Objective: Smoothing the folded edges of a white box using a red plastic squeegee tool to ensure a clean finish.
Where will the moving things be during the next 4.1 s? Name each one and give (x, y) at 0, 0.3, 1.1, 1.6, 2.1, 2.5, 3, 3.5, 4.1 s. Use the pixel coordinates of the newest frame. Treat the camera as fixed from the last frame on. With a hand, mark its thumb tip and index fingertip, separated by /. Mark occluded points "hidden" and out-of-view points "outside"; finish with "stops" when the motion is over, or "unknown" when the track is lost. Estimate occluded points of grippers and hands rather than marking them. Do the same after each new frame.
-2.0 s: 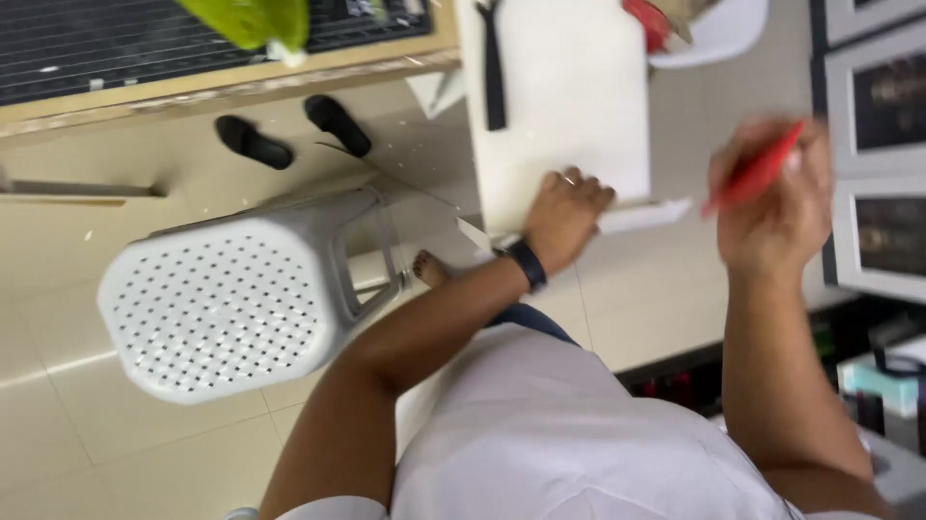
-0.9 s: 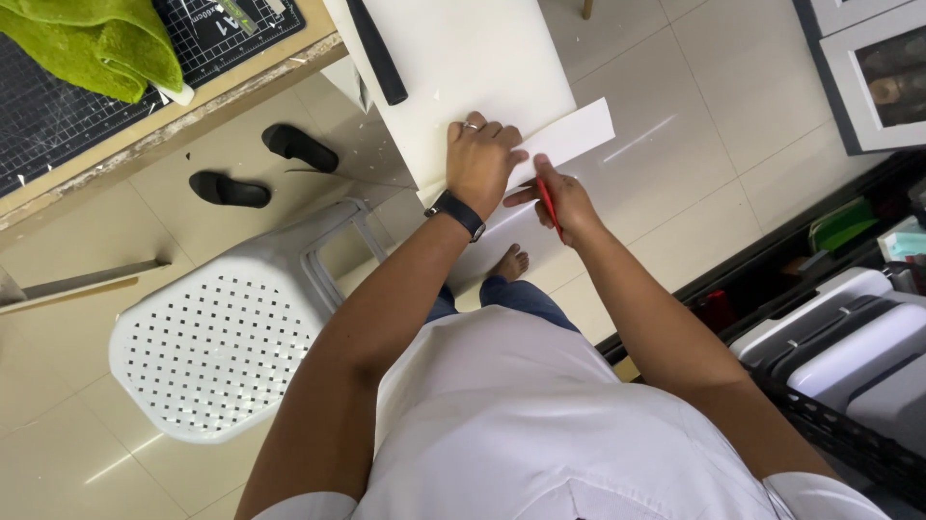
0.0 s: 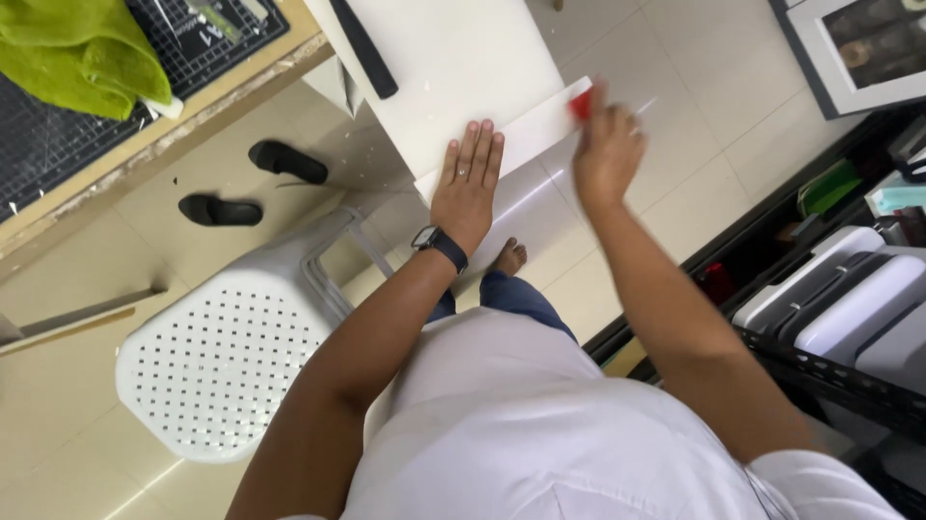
red plastic squeegee: (582, 105) (522, 146) (548, 131) (582, 117) (455, 186) (444, 200) (427, 209) (425, 213) (424, 195)
white folded box panel: (514, 142) (506, 146) (507, 150) (500, 157) (512, 151) (514, 153) (520, 148) stops
left hand: (480, 189)/(498, 139) (479, 185)/(496, 140) (467, 184)/(483, 134) (472, 203)/(378, 158) (464, 211)/(407, 168) (469, 213)/(413, 175) (475, 208)/(418, 172) stops
right hand: (584, 130)/(588, 94) (544, 158)/(536, 123) (570, 152)/(564, 109) (590, 133)/(606, 92) (467, 208)/(457, 192) (468, 209)/(439, 185) (446, 200)/(417, 198) (442, 204)/(416, 207) (441, 197)/(414, 179)

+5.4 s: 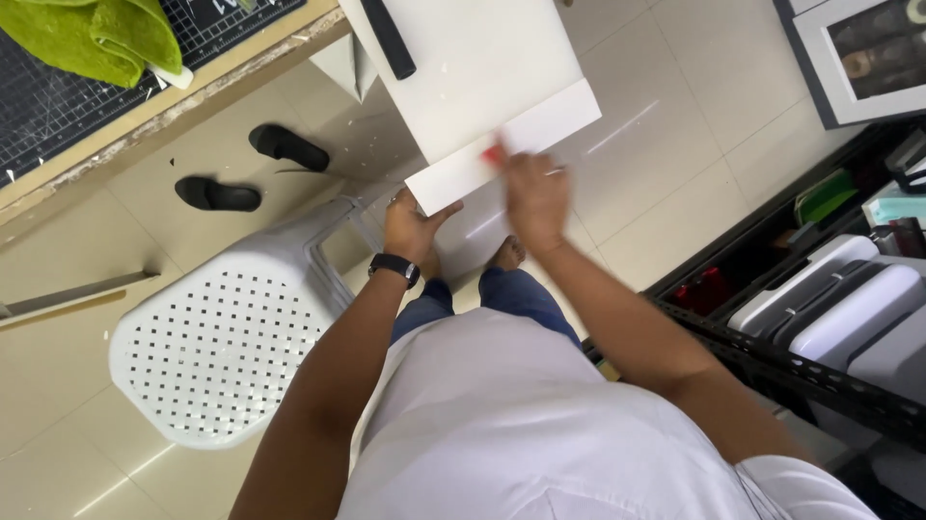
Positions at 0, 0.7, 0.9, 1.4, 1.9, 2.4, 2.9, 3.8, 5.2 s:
red plastic squeegee: (493, 155) (586, 100) (593, 86) (587, 98) (592, 102) (602, 114) (603, 105) (569, 108) (509, 158)
white folded box panel: (503, 146) (515, 141) (503, 151) (507, 149) (508, 152) (508, 147) (508, 145) (503, 148) (526, 135)
left hand: (460, 204)/(435, 189) (516, 193)/(490, 156) (543, 163)/(546, 139) (542, 151)/(544, 132) (543, 153)/(543, 137) (545, 149)/(545, 132) (546, 147)/(545, 130) (531, 155)/(521, 139) (505, 178)/(436, 167)
right hand: (532, 177)/(502, 135) (606, 101)/(583, 87) (612, 86)/(591, 67) (611, 91)/(582, 84) (614, 98)/(588, 88) (622, 103)/(597, 102) (623, 97)/(600, 92) (584, 99)/(557, 95) (526, 156)/(500, 147)

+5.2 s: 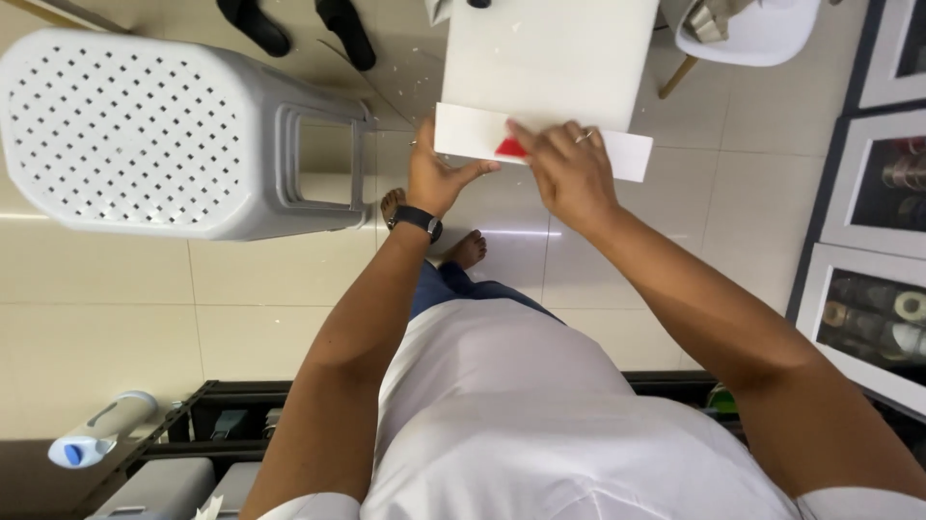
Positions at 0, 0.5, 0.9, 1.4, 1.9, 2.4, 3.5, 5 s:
red plastic squeegee: (512, 146) (483, 121) (464, 155) (439, 120) (438, 140) (467, 121) (517, 111) (627, 163)
left hand: (498, 167)/(447, 112) (496, 167)/(454, 113) (496, 165)/(455, 108) (493, 162)/(458, 114) (487, 161)/(461, 129) (497, 167)/(457, 111) (487, 161)/(461, 111) (473, 162)/(449, 119)
right hand: (527, 156)/(510, 129) (507, 123)/(478, 99) (488, 150)/(458, 139) (465, 119)/(431, 100) (478, 136)/(432, 120) (486, 127)/(464, 97) (515, 109)/(519, 79) (622, 192)/(658, 154)

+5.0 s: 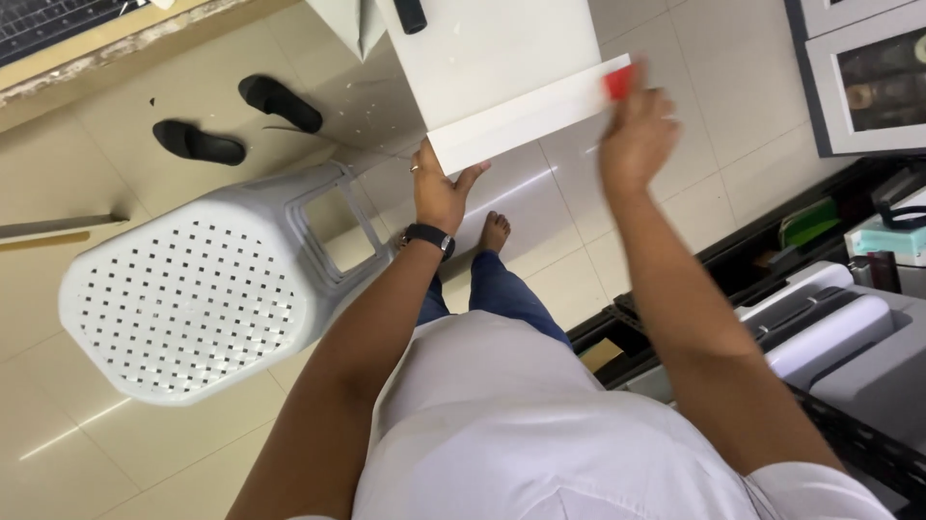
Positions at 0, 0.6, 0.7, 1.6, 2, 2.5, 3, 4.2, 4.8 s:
red plastic squeegee: (619, 82) (660, 65) (626, 90) (612, 71) (598, 80) (537, 106) (604, 102) (528, 121) (486, 139)
white folded box panel: (530, 116) (518, 122) (514, 125) (515, 126) (511, 126) (510, 126) (518, 123) (535, 115) (536, 113)
left hand: (486, 164)/(443, 138) (472, 170)/(433, 145) (464, 171)/(432, 145) (563, 125)/(565, 107) (565, 124)/(563, 109) (564, 124)/(517, 92) (480, 168)/(365, 169) (482, 164)/(446, 129) (476, 169)/(439, 131)
right hand: (628, 110)/(646, 59) (661, 78)/(682, 30) (636, 93)/(629, 72) (629, 69)/(603, 51) (610, 77)/(583, 66) (547, 100)/(523, 86) (608, 111)/(612, 65) (535, 138)/(547, 101) (497, 158)/(496, 121)

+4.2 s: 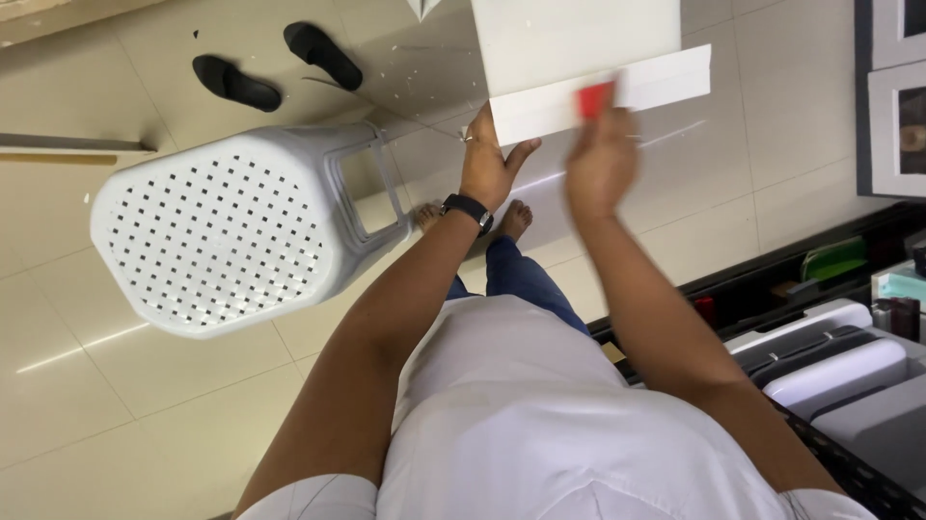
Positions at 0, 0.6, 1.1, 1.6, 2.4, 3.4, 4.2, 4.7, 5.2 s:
red plastic squeegee: (595, 100) (545, 113) (618, 97) (654, 81) (560, 100) outside stops
white folded box panel: (600, 95) (600, 94) (597, 97) (595, 93) (596, 90) (653, 133) (524, 152) (616, 125) (607, 90)
left hand: (536, 139)/(504, 97) (526, 144)/(494, 99) (534, 142)/(496, 103) (532, 140)/(500, 102) (531, 137)/(502, 102) (589, 221)/(552, 156) (473, 254)/(490, 234) (572, 113)/(565, 102) (599, 47)/(571, 80)
right hand: (596, 119)/(618, 81) (552, 135)/(560, 94) (613, 118)/(648, 75) (664, 129)/(670, 107) (588, 137)/(574, 82) (831, 157)/(826, 150) (633, 165)/(601, 159) (608, 111)/(581, 99) outside

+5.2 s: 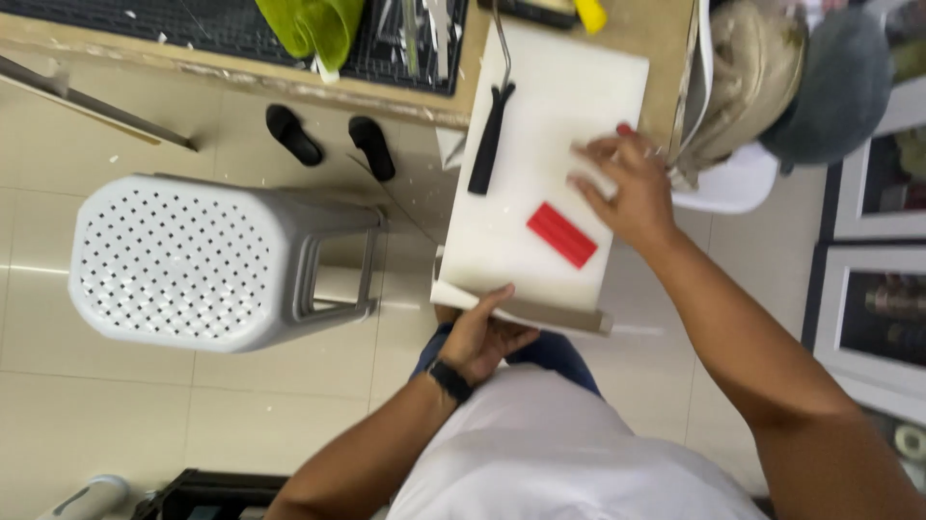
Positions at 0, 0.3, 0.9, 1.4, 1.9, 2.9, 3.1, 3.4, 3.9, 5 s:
white folded box panel: (521, 309) (531, 304) (536, 313) (525, 326) (509, 325) stops
yellow-handled glue roller: (589, 12) outside outside outside (632, 322) (678, 359) (661, 361) (600, 356) (497, 343) (477, 326)
left hand: (515, 282)/(506, 285) (540, 296)/(504, 282) (556, 309)/(514, 291) (520, 325)/(504, 313) (503, 320)/(501, 319) (500, 322)/(497, 319) (499, 324)/(495, 319) (501, 322)/(501, 317) (499, 326)/(502, 318) (501, 329)/(496, 314)
right hand: (574, 171)/(575, 142) outside outside outside (675, 319)/(653, 313) (709, 364)/(692, 356) (699, 367)/(681, 360) (634, 357)/(613, 354) (528, 339)/(512, 328) (509, 317)/(487, 310)

